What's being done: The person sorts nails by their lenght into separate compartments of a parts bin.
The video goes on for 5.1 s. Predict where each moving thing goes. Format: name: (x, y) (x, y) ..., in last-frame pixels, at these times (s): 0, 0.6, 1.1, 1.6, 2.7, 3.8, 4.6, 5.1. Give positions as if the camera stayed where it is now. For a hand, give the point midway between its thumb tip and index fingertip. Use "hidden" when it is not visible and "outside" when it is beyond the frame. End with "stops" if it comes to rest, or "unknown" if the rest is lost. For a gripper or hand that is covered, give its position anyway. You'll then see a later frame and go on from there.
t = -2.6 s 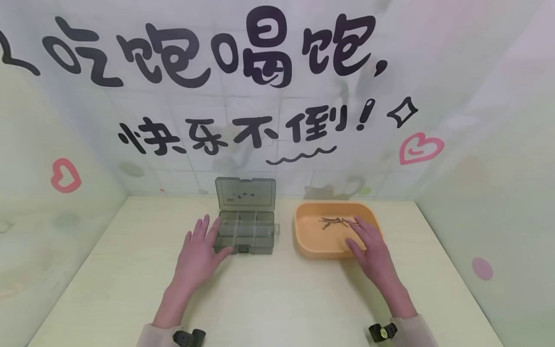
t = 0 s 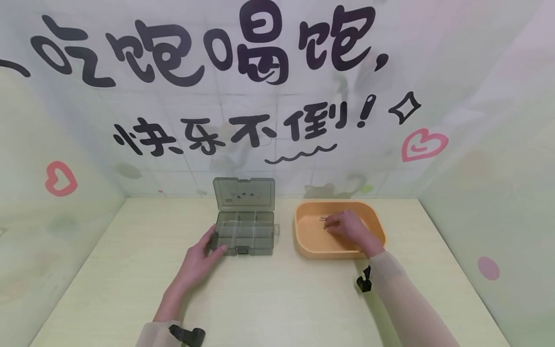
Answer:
thin dark metal nail: (327, 227) (327, 227) (327, 230) (326, 229) (316, 222) (276, 225) (261, 236) (260, 240)
right hand: (317, 227) (318, 228) (318, 231) (318, 230) (308, 223) (269, 223) (255, 235) (254, 236)

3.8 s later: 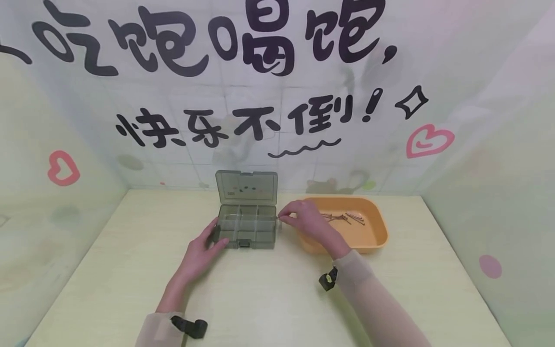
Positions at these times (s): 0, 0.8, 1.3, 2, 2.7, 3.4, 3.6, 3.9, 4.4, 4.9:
thin dark metal nail: (278, 220) (263, 231) (263, 234) (264, 239) (264, 239) hidden hidden hidden hidden hidden
right hand: (272, 218) (257, 229) (256, 231) (266, 224) (292, 215) (327, 212) (333, 211) (338, 211) (336, 217) (335, 218)

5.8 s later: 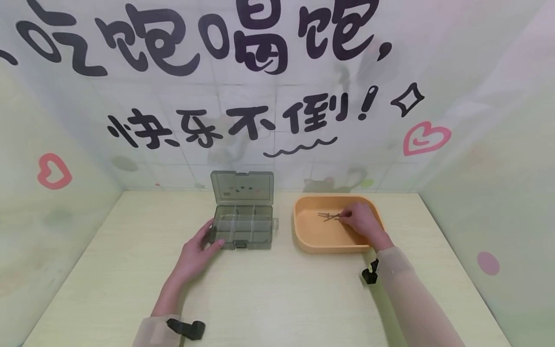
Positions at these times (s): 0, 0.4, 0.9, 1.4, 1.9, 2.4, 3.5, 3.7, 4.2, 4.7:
thin dark metal nail: hidden (340, 216) (336, 213) (328, 210) (312, 209) (290, 211) (258, 226) (257, 227) (261, 235) hidden
right hand: (332, 218) (331, 216) (327, 213) (320, 209) (305, 207) (283, 210) (250, 226) (250, 226) (254, 223) (266, 213)

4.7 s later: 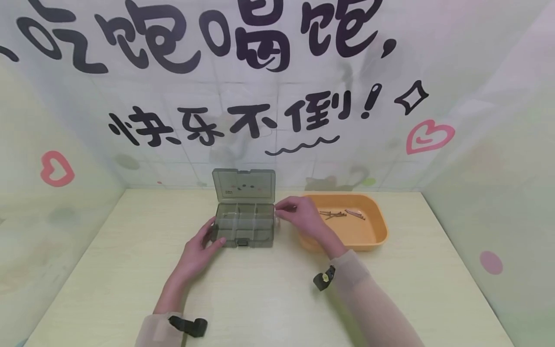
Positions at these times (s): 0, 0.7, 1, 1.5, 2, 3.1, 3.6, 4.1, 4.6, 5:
thin dark metal nail: hidden hidden hidden hidden hidden hidden (342, 216) (339, 215) (332, 212) (323, 207)
right hand: (268, 211) (301, 205) (318, 204) (334, 210) (336, 214) (335, 218) (334, 219) (332, 218) (328, 213) (317, 210)

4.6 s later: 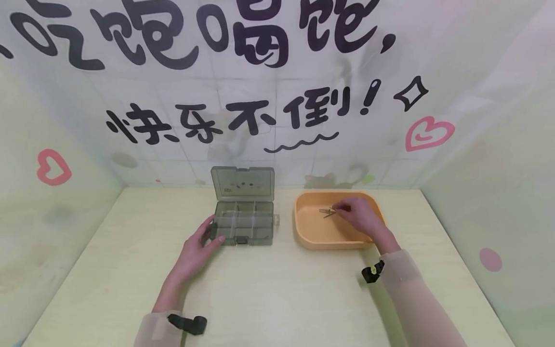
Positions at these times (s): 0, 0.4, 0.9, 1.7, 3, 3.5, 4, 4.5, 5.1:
thin dark metal nail: (331, 209) (323, 205) (304, 207) (273, 214) (262, 230) stops
right hand: (327, 210) (316, 208) (300, 208) (269, 216) (258, 223) (266, 218) (280, 209) (300, 213) (315, 213)

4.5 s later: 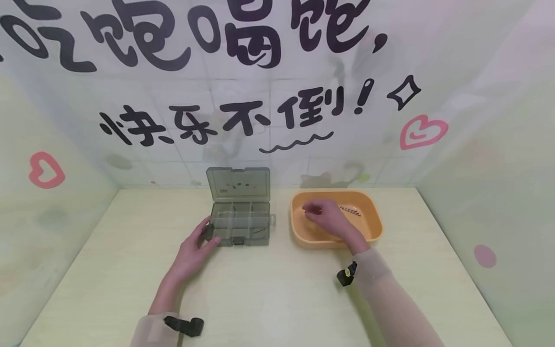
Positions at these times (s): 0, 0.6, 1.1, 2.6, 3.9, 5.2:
thin dark metal nail: hidden hidden hidden (322, 212) (317, 209) (289, 206)
right hand: (296, 213) (311, 212) (314, 211) (314, 215) (312, 212) (283, 209)

